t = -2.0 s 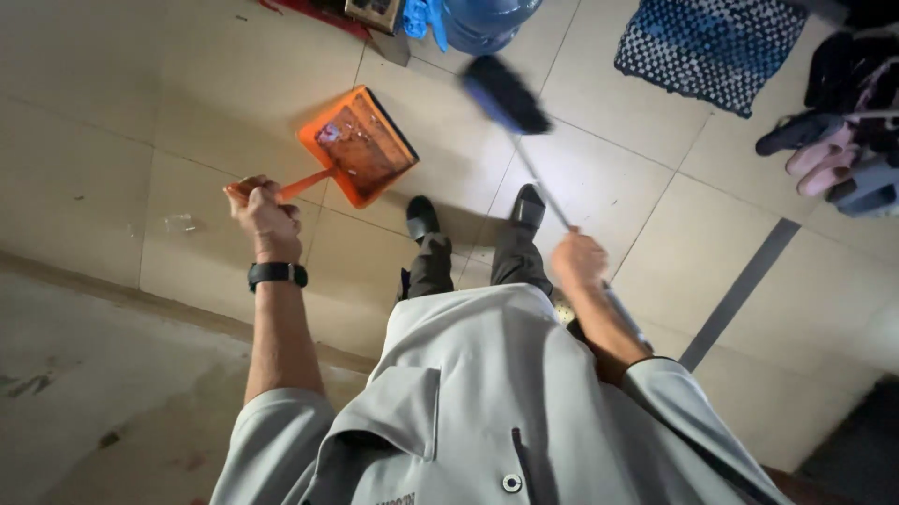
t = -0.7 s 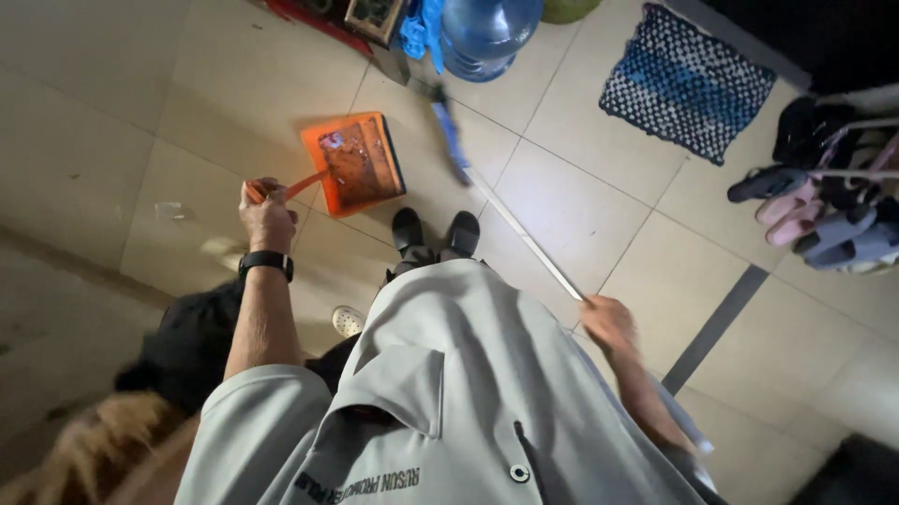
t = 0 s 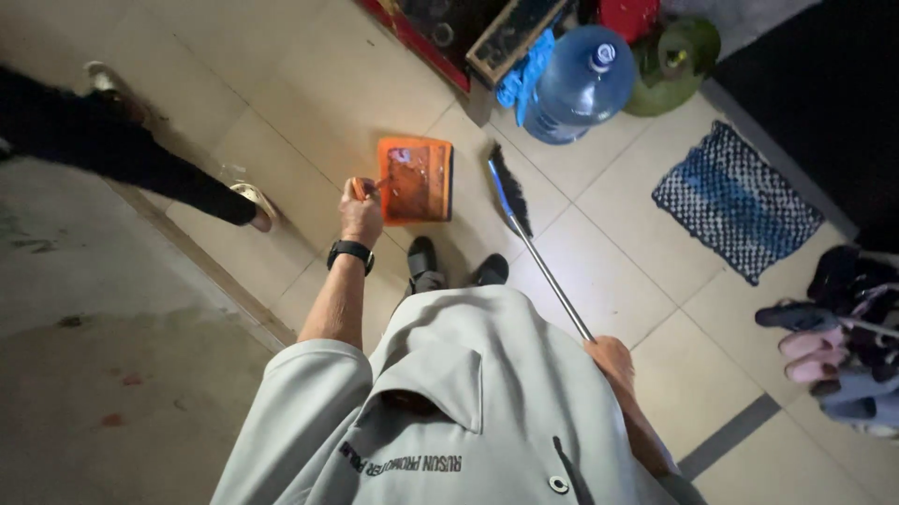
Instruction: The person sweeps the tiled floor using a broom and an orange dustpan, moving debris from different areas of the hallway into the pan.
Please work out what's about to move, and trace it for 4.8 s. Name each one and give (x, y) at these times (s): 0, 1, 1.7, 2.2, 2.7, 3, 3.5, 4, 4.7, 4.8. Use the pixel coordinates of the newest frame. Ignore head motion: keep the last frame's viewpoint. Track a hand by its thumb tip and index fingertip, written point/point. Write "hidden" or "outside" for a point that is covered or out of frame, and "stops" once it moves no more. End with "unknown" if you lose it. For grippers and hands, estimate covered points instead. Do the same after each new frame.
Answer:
orange long-handled dustpan: (413, 180) (275, 181) (286, 145) (235, 140) (138, 161) (102, 168) (84, 185) (89, 212) (106, 235) (107, 236)
blue broom with black bristles: (538, 261) (446, 199) (438, 108) (417, 113) (340, 144) (332, 55) (258, 56) (208, 133) (209, 143) (208, 148)
left hand: (372, 188)/(370, 185) (206, 191)/(202, 187) (227, 176)/(225, 170) (160, 183)/(159, 175) (90, 204)/(90, 198) (56, 254)/(53, 244) (47, 260)/(41, 256) (56, 263)/(52, 263) (73, 262)/(70, 260) (72, 262)/(71, 260)
right hand: (586, 342)/(591, 356) (500, 260)/(509, 268) (491, 154)/(499, 157) (480, 150)/(490, 153) (389, 172)/(402, 178) (374, 88)/(392, 89) (298, 69)/(310, 71) (240, 121)/(252, 122) (244, 125)/(258, 125) (245, 129)/(258, 130)

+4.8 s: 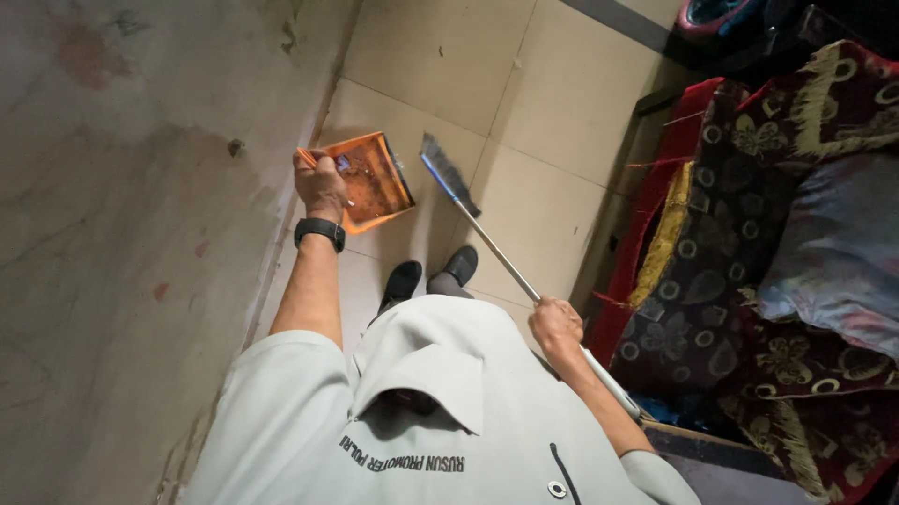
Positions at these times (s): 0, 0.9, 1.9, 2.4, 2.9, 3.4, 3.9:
orange long-handled dustpan: (368, 182) (370, 186) (379, 194) (381, 190) (385, 194) stops
blue broom with black bristles: (499, 252) (523, 283) (541, 284) (543, 282) (544, 280) (546, 279) hidden
right hand: (541, 305)/(541, 308) (566, 340)/(566, 339) (553, 331)/(563, 333) unknown

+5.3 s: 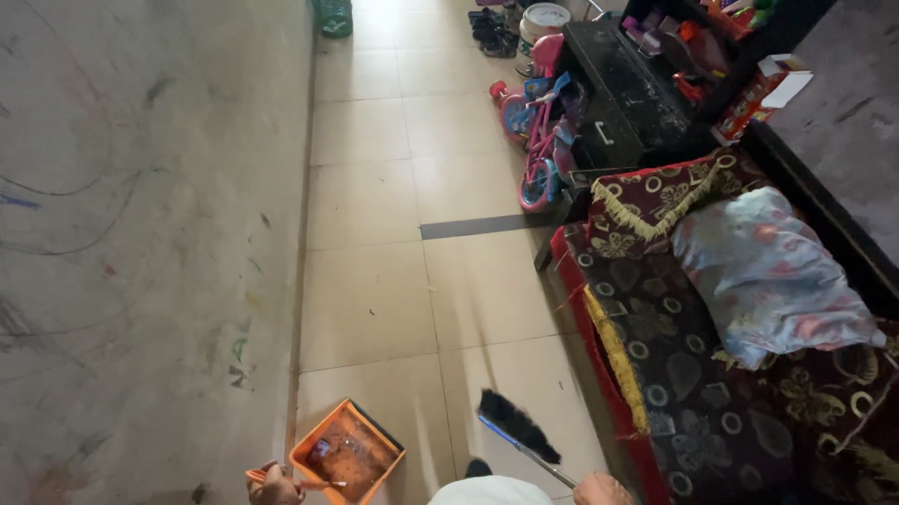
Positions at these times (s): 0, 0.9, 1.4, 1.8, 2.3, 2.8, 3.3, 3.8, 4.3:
orange long-handled dustpan: (347, 452) (345, 453) (343, 455) (343, 456) (343, 456) (347, 455) (384, 421) (468, 373) (490, 328)
blue broom with black bristles: (534, 456) (532, 458) (532, 459) (532, 459) (532, 460) (555, 488) outside outside (586, 480)
left hand: (276, 459)/(269, 455) (280, 461)/(273, 456) (279, 455)/(274, 452) (278, 455)/(273, 451) (280, 454)/(276, 452) (284, 474)/(277, 470) (291, 458)/(291, 446) (381, 368)/(382, 356) (446, 309)/(446, 302)
right hand: (581, 491)/(586, 486) (574, 498)/(585, 495) outside (569, 504)/(583, 500) outside outside outside outside outside

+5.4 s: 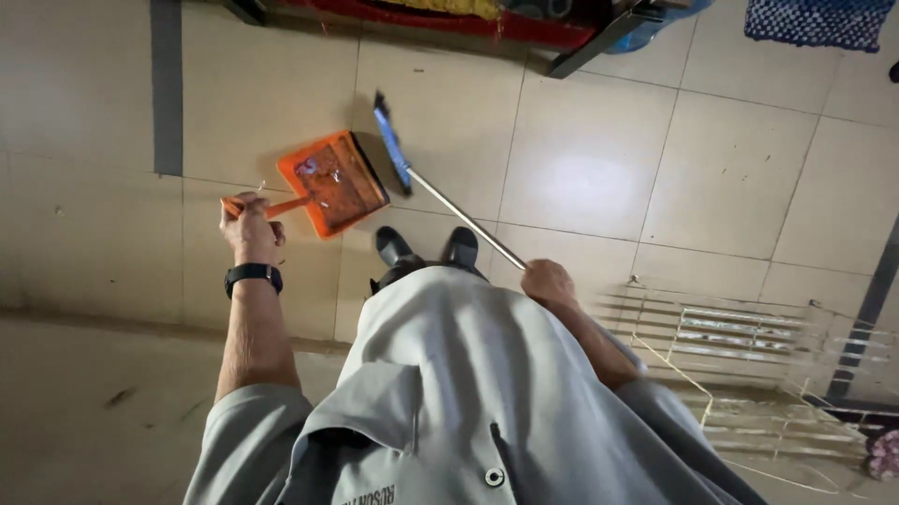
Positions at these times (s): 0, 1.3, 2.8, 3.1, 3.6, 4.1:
orange long-handled dustpan: (333, 184) (197, 156) (127, 202) (121, 239) (129, 264) (233, 238)
blue broom with black bristles: (464, 217) (434, 142) (351, 92) (272, 76) (204, 79) (134, 86)
left hand: (257, 201)/(250, 196) (151, 187)/(150, 182) (118, 320)/(108, 313) (127, 351)/(119, 344) (183, 370)/(174, 368) (357, 297)/(347, 311)
right hand: (533, 272)/(532, 275) (474, 182)/(482, 182) (408, 107)/(422, 108) (343, 68)/(355, 70) (254, 32)/(271, 34) outside/(164, 1)

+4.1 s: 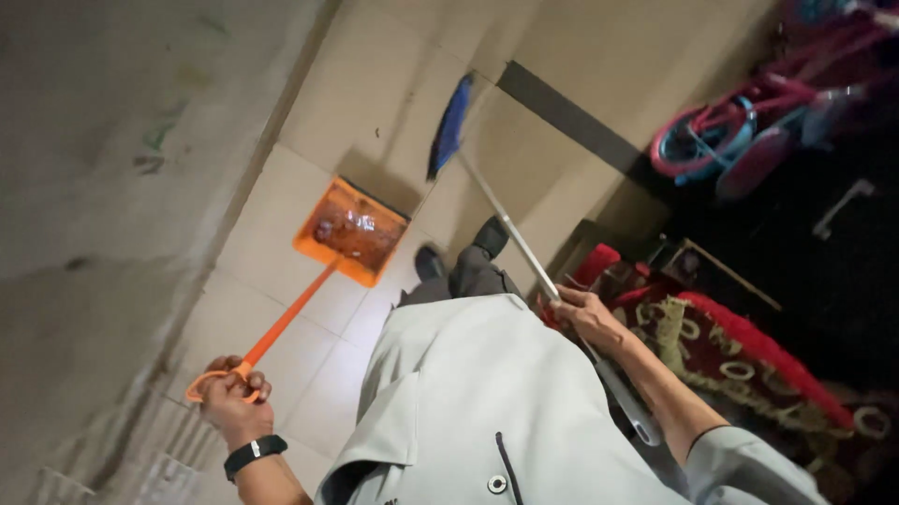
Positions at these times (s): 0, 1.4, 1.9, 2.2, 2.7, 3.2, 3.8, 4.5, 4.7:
orange long-handled dustpan: (351, 233) (376, 380) (383, 370) (385, 367) (386, 373) (381, 377) stops
blue broom with black bristles: (506, 224) (535, 233) (526, 240) (555, 215) (469, 229) (420, 236) (464, 205) (459, 198) (393, 263)
left hand: (232, 381)/(224, 360) outside/(368, 504) (377, 501)/(364, 498) (384, 498)/(374, 492) (381, 488)/(376, 482) (395, 490)/(382, 488) (380, 487)/(371, 482) (384, 470)/(376, 468) (381, 470)/(373, 468)
right hand: (553, 302)/(541, 297) (588, 253)/(602, 258) (617, 272)/(613, 272) (637, 253)/(634, 252) (567, 248)/(565, 252) (484, 239)/(480, 240) (560, 226)/(565, 237) (547, 223)/(541, 230) (479, 263)/(480, 266)

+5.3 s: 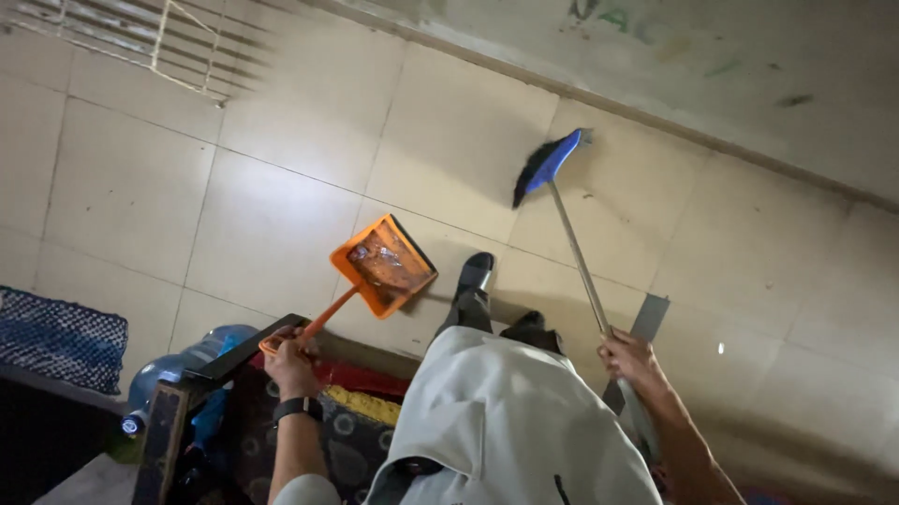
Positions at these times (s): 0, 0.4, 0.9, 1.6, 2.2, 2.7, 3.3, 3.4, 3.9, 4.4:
orange long-handled dustpan: (382, 267) (398, 257) (404, 255) (422, 263) (437, 272) (433, 272) (483, 290) (514, 299) (683, 356) (713, 394)
blue broom with black bristles: (577, 255) (452, 186) (605, 216) (631, 270) (707, 340) (687, 350) (719, 431) (737, 445) outside outside
left hand: (293, 340)/(287, 329) (286, 331)/(283, 322) (297, 343)/(292, 330) (291, 311)/(303, 312) (326, 312)/(333, 318) (331, 303)/(329, 305) (365, 307)/(371, 303) (405, 320)/(409, 306) (590, 328)/(600, 322) (646, 356)/(657, 350)
right hand: (604, 337)/(599, 337) (502, 253)/(503, 256) (629, 279)/(628, 283) (650, 385)/(641, 378) (723, 420)/(719, 427) (680, 456)/(673, 461) (694, 502)/(686, 503) outside outside outside

